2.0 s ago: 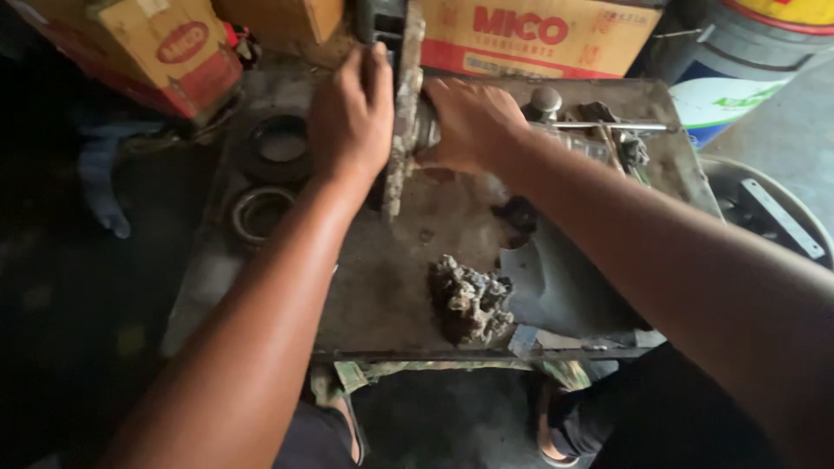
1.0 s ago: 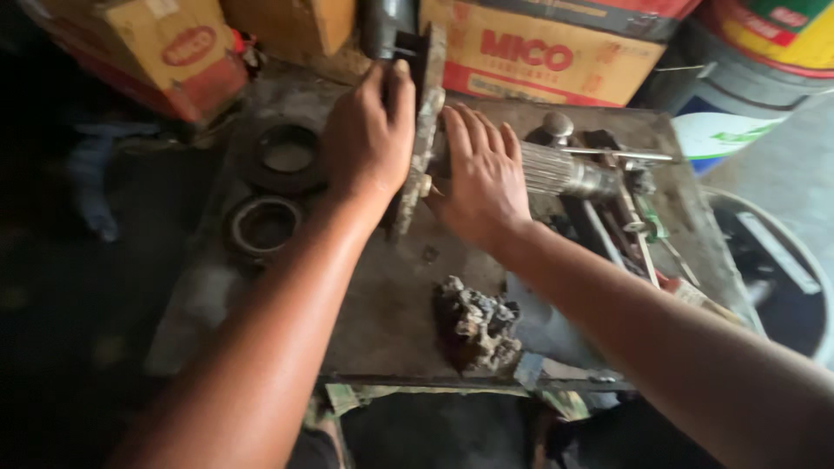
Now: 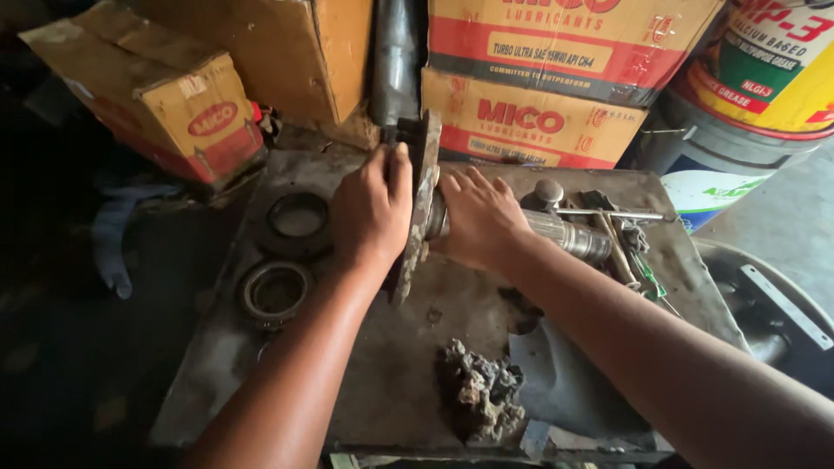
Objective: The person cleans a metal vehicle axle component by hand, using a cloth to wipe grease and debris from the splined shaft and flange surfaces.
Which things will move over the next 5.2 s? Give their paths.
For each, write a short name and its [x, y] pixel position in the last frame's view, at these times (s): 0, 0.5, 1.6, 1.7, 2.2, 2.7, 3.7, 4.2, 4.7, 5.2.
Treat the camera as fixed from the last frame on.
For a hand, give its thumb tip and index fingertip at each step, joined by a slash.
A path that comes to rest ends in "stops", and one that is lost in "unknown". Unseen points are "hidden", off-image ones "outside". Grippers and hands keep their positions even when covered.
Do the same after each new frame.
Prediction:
splined metal axle shaft with flange: [485, 224] [488, 221] [499, 230] [496, 230] [494, 228] [487, 226] [484, 225] [477, 223] [481, 221] [474, 210]
greasy cotton waste rag: [483, 391] [483, 391] [483, 391] [483, 391] [483, 391] [483, 391] [483, 391] [483, 391] [483, 391] [497, 265]
right hand: [431, 251]/[445, 174] [432, 251]/[447, 179] [439, 270]/[449, 175] [438, 261]/[449, 177] [419, 258]/[442, 175] [428, 251]/[444, 186] [427, 262]/[458, 178] [456, 234]/[457, 191] [489, 296]/[486, 277] [488, 286]/[457, 244]

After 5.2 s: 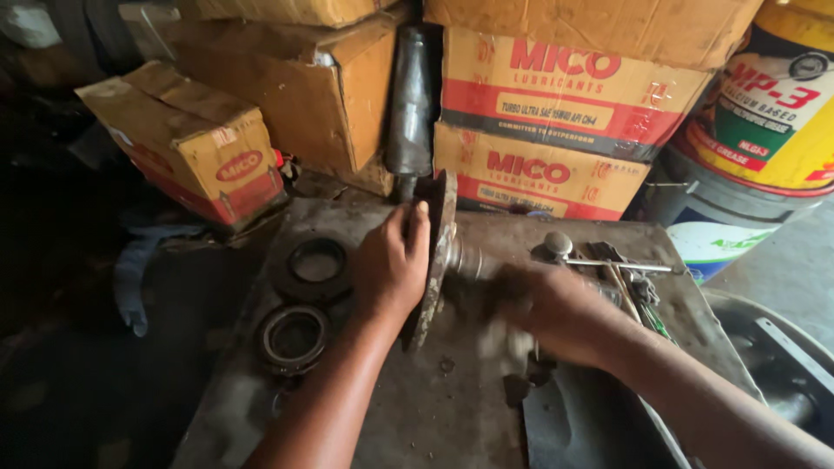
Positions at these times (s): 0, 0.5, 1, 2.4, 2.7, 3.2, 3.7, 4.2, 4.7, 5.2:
splined metal axle shaft with flange: [489, 267] [489, 276] [495, 274] [498, 273] [496, 272] [510, 279] [496, 270] [492, 279] [488, 281] [497, 275]
greasy cotton waste rag: [511, 319] [476, 258] [477, 256] [536, 248] [583, 252] [514, 292] [450, 329] [509, 219] [475, 249] [471, 343]
right hand: [502, 340]/[471, 297] [480, 231]/[484, 212] [461, 312]/[467, 249] [535, 284]/[535, 246] [619, 288]/[602, 274] [454, 224]/[456, 215] [466, 309]/[462, 303] [472, 238]/[474, 213] [445, 300]/[470, 230] [469, 343]/[448, 319]

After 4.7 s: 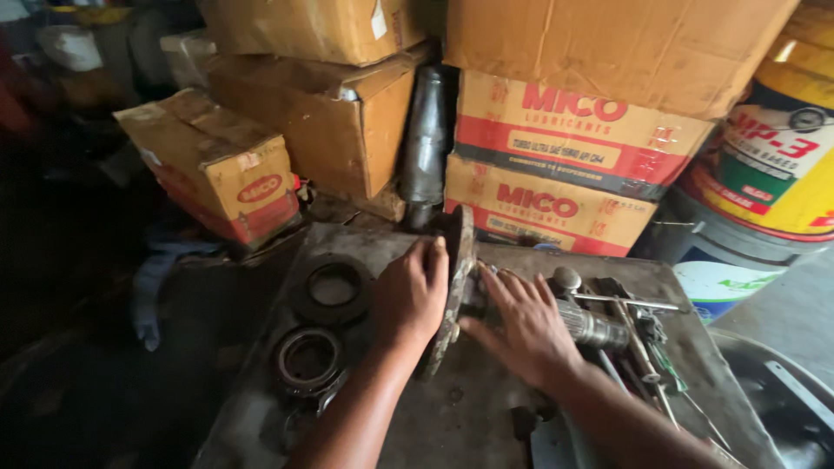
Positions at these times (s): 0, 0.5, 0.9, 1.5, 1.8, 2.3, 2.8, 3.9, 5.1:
greasy cotton waste rag: [493, 278] [487, 371] [481, 394] stops
small dark sandpaper piece: [521, 421] [521, 421] [521, 421] [521, 421] [521, 421] [521, 421] [521, 421] [530, 273] [498, 277]
right hand: [462, 326]/[488, 259] [486, 371]/[465, 345] [501, 433]/[495, 393] outside/[527, 444] outside/[517, 436] [520, 461]/[519, 427] [517, 411]/[517, 384] [515, 285]/[524, 272] [492, 287]/[497, 263]

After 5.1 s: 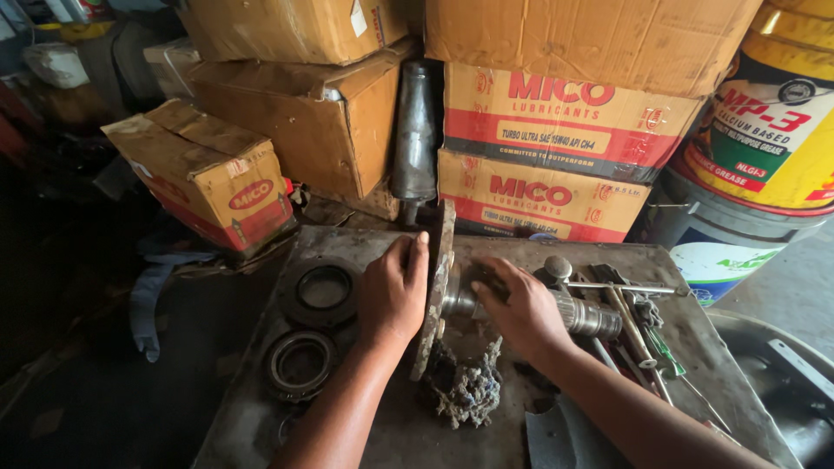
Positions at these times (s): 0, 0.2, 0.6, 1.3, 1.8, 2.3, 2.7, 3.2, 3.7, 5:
small dark sandpaper piece: [482, 276] [484, 279] [488, 283] [495, 292] hidden hidden hidden hidden [522, 302] hidden
right hand: [477, 287]/[482, 262] [471, 305]/[471, 269] [457, 354]/[468, 276] [487, 300]/[491, 274] [483, 336]/[490, 265] [475, 349]/[495, 274] [473, 352]/[497, 270] [496, 340]/[518, 275] [531, 322]/[534, 278] [473, 346]/[493, 275]

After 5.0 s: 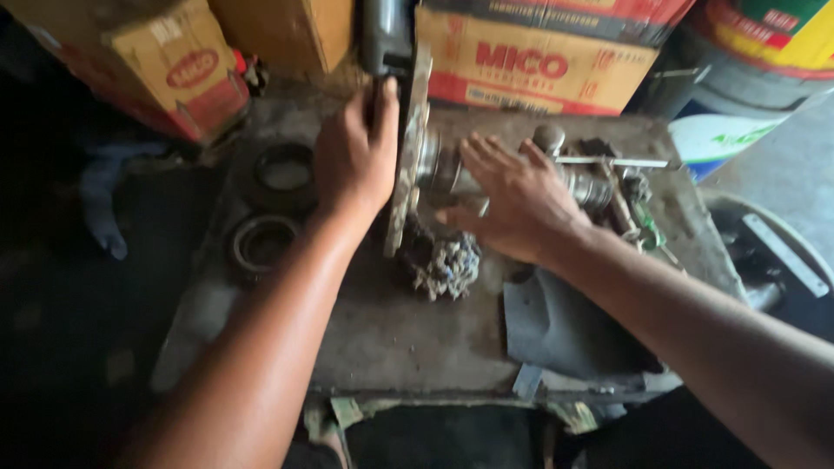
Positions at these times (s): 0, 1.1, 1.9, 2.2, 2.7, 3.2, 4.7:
splined metal axle shaft with flange: [476, 172] [478, 167] [472, 180] [466, 175] [461, 177] [465, 178] [457, 174]
left hand: [391, 85]/[388, 100] [488, 134]/[455, 111] [461, 100]/[429, 57] [457, 97]/[414, 48] [434, 79]/[391, 41] [429, 98]/[397, 61] [427, 98]/[394, 61]
right hand: [444, 215]/[467, 138] [468, 185]/[474, 148] [459, 176]/[459, 152] [447, 194]/[448, 154] [427, 213]/[437, 127] [421, 218]/[447, 130] [433, 203]/[455, 125]

